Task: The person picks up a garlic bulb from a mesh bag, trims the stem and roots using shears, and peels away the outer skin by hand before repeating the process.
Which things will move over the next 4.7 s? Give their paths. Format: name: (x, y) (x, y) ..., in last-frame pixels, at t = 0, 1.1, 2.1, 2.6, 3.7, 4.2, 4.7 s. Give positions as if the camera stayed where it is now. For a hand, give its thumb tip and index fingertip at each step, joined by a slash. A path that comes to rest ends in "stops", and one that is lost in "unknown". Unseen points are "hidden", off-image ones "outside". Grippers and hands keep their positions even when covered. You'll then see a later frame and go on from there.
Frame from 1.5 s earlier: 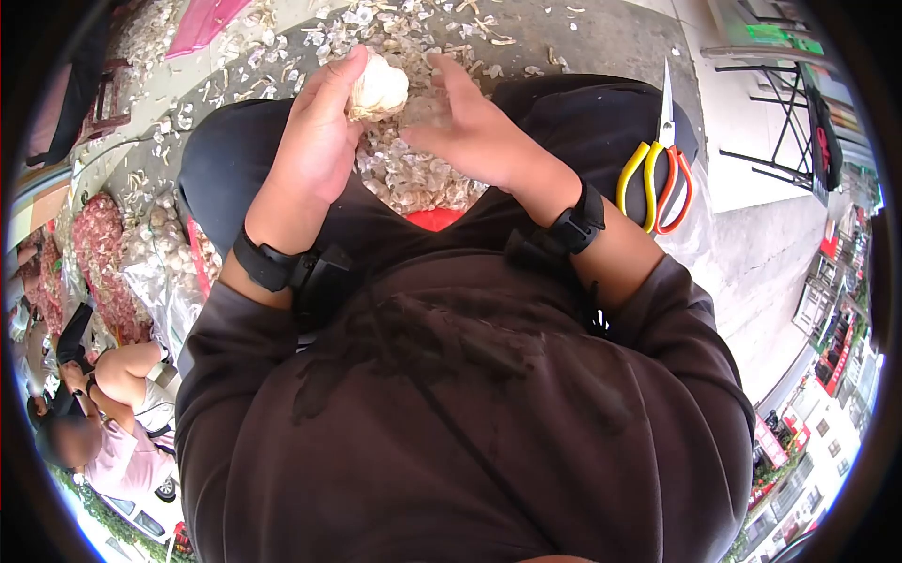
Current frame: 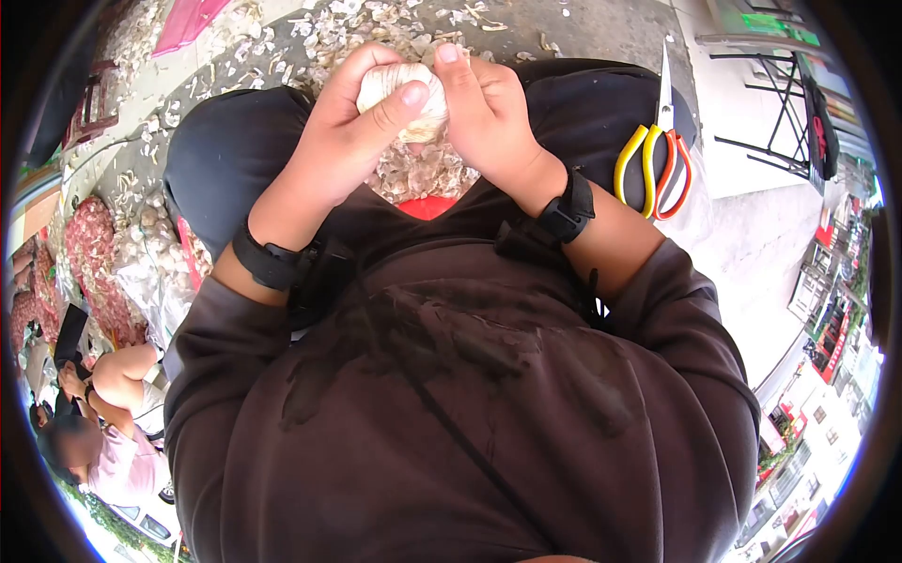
white garlic bulb: (404, 99) (408, 74) (413, 69) (419, 90) (407, 99) (423, 82) (424, 107)
left hand: (418, 87)/(417, 76) (359, 48)/(392, 53) (364, 45)/(403, 54) (392, 58)/(431, 80) (380, 54)/(391, 77) (422, 103)/(413, 55) (403, 120)/(403, 92)
right hand: (430, 58)/(420, 104) (380, 90)/(405, 76) (378, 97)/(418, 53) (399, 89)/(420, 88) (435, 53)/(426, 51) (445, 50)/(407, 38) (413, 73)/(395, 68)

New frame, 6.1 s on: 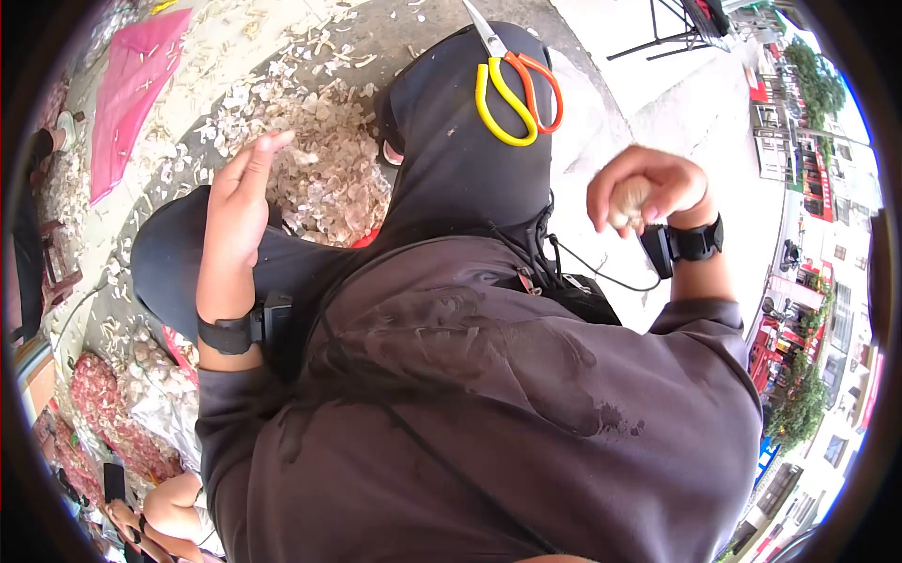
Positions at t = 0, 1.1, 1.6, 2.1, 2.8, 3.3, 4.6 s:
large purple-tinged garlic bulb: hidden hidden hidden hidden (211, 295) (89, 292) (182, 121)
shears with yellow and orange handles: (507, 76) (507, 76) (494, 70) (540, 74) (542, 73) (468, 51) (322, 149)
left hand: (272, 144)/(275, 127) (140, 336)/(138, 331) (228, 299)/(212, 289) (221, 292)/(197, 296) (218, 294)/(204, 291) (88, 302)/(80, 277) (159, 137)/(155, 116)
right hand: (651, 223)/(602, 215) (567, 232)/(573, 246) (494, 111)/(469, 85) (522, 94)/(526, 54) (519, 93)/(524, 53) (434, 79)/(426, 8) (326, 190)/(302, 137)

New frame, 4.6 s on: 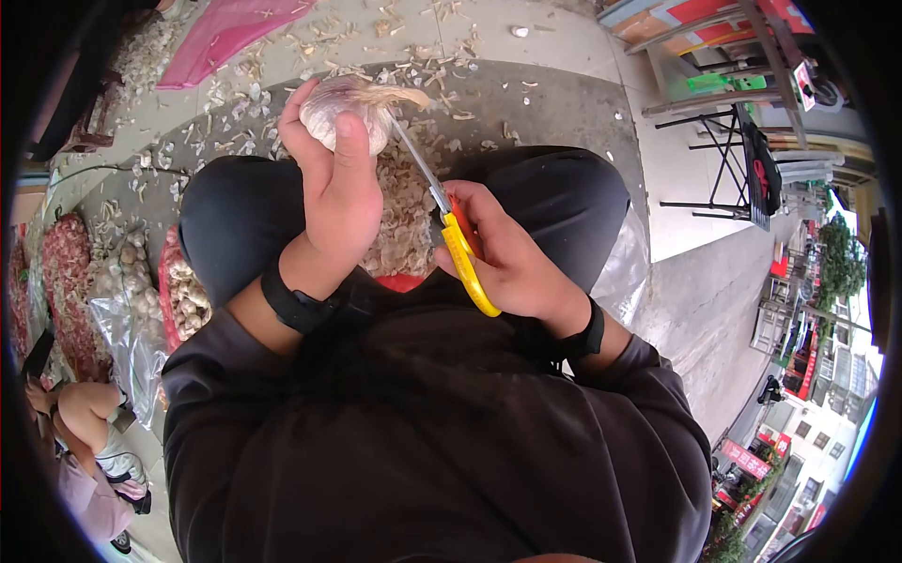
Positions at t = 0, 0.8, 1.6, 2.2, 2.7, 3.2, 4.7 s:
large purple-tinged garlic bulb: (345, 115) (414, 153) (429, 151) (416, 163) (441, 181) (442, 173) (416, 162)
shears with yellow and orange handles: (448, 222) (468, 218) (514, 177) (606, 230) stops
left hand: (322, 119)/(314, 83) (385, 113)/(420, 111) (412, 133)/(432, 115) (446, 189)/(440, 125) (431, 145)/(449, 138) (414, 125)/(437, 135) (386, 113)/(388, 118)
right hand: (435, 260)/(434, 199) (449, 233)/(472, 154) (483, 183)/(485, 173) (603, 244)/(621, 220) (416, 227)/(453, 147) (426, 187)/(434, 138) (408, 183)/(408, 161)

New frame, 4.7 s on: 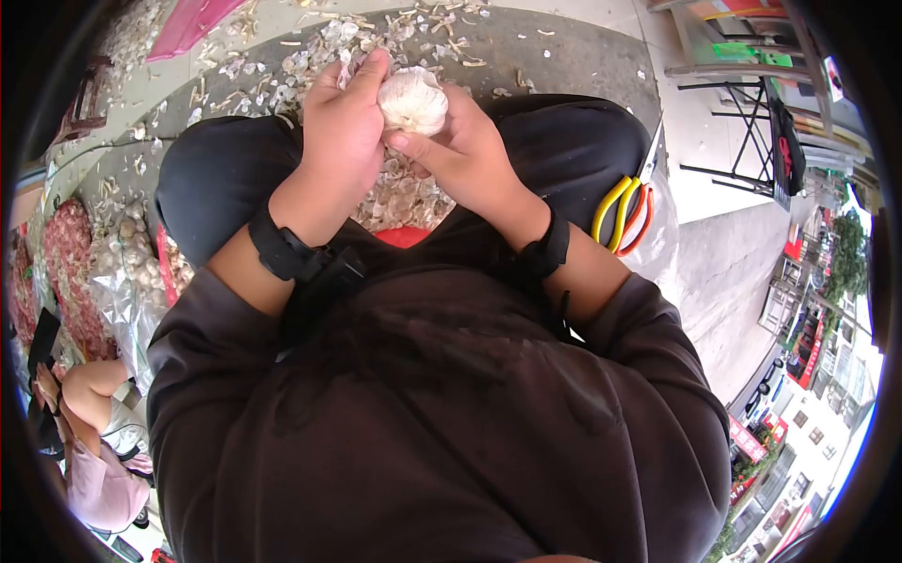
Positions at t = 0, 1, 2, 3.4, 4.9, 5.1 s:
large purple-tinged garlic bulb: (411, 104) (392, 98) (415, 107) (514, 183) hidden hidden
left hand: (374, 50)/(379, 57) (360, 60)/(378, 60) (445, 89)/(444, 78) (365, 51)/(398, 56) (74, 109)/(96, 65) (141, 184)/(129, 170)
right hand: (401, 128)/(404, 104) (413, 132)/(407, 95) (425, 123)/(428, 74) (478, 218)/(483, 109) (611, 288)/(613, 286) (598, 312)/(582, 307)

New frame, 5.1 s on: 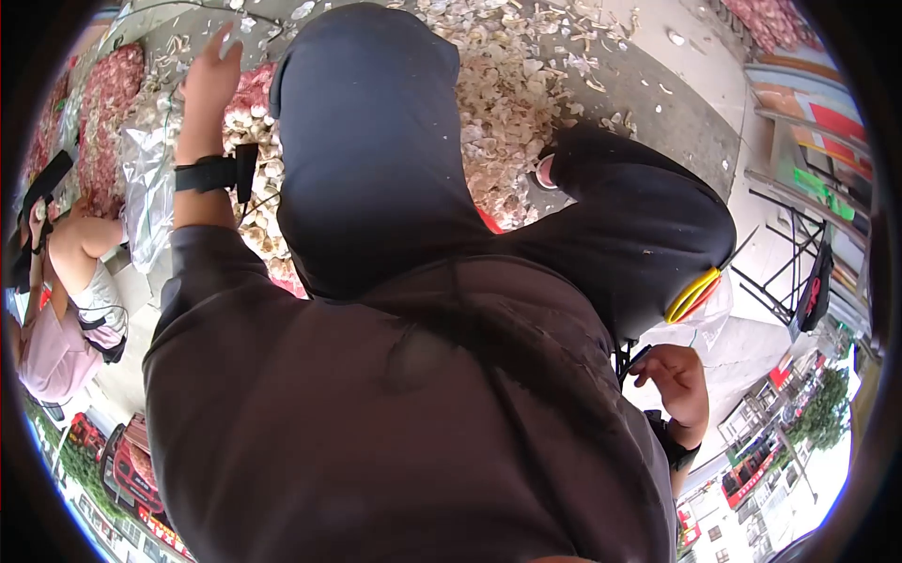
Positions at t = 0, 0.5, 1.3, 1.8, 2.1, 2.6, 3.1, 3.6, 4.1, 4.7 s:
small white garlic bulb: hidden hidden (240, 73) (726, 103) (695, 136) (663, 145) (650, 141) (642, 136) (627, 135) (609, 118)
shears with yellow and orange handles: (702, 287) (698, 284) (686, 310) (698, 255) (679, 232) (660, 237) (658, 223) (720, 223) (715, 265) (718, 266)
left hand: (236, 45)/(227, 25) (284, 177)/(266, 170) (256, 77)/(237, 62) (721, 167)/(763, 64) (685, 162)/(715, 90) (657, 123)/(677, 113) (638, 82)/(669, 130) (642, 122)/(665, 114) (635, 163)/(653, 119) (623, 71)/(628, 76)
right hand: (648, 366)/(638, 357) (694, 291)/(707, 277) (683, 291)/(677, 289) (640, 276)/(741, 232) (633, 260)/(722, 202) (613, 276)/(689, 191) (623, 238)/(684, 179) (698, 219)/(741, 202) (711, 273)/(735, 258) (595, 128)/(610, 103)

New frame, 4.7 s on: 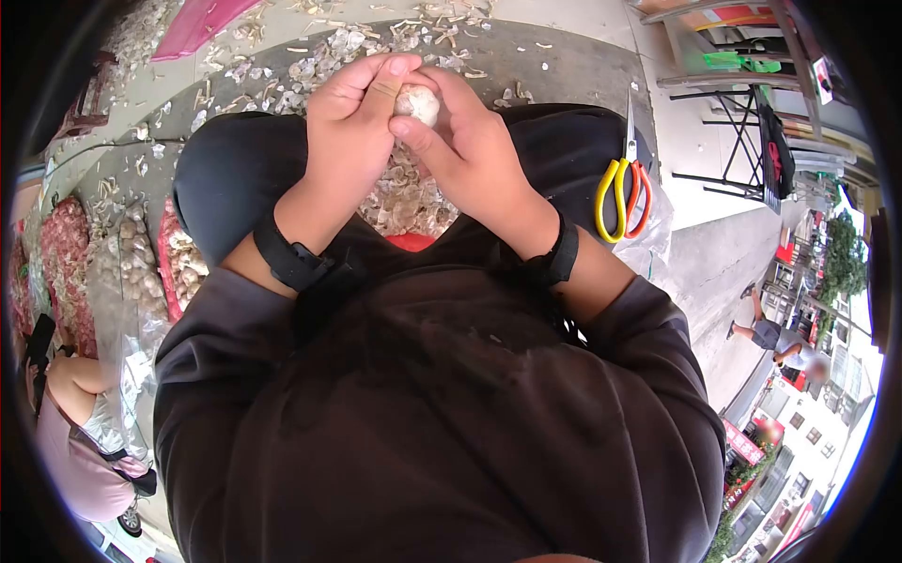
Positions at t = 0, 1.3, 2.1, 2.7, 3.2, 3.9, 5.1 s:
small white garlic bulb: (414, 107) (443, 86) (419, 110) (422, 106) (436, 109) (658, 331) hidden
left hand: (402, 63)/(418, 62) (412, 75)/(440, 90) (409, 74)/(429, 114) (421, 73)/(429, 92) (420, 80)/(432, 100) (436, 135)/(425, 88) (429, 134)/(424, 107)
right hand: (397, 125)/(414, 94) (433, 101)/(440, 112) (414, 125)/(420, 90) (428, 116)/(427, 86) (419, 126)/(425, 94) (645, 316)/(638, 318) (654, 197)/(641, 194)

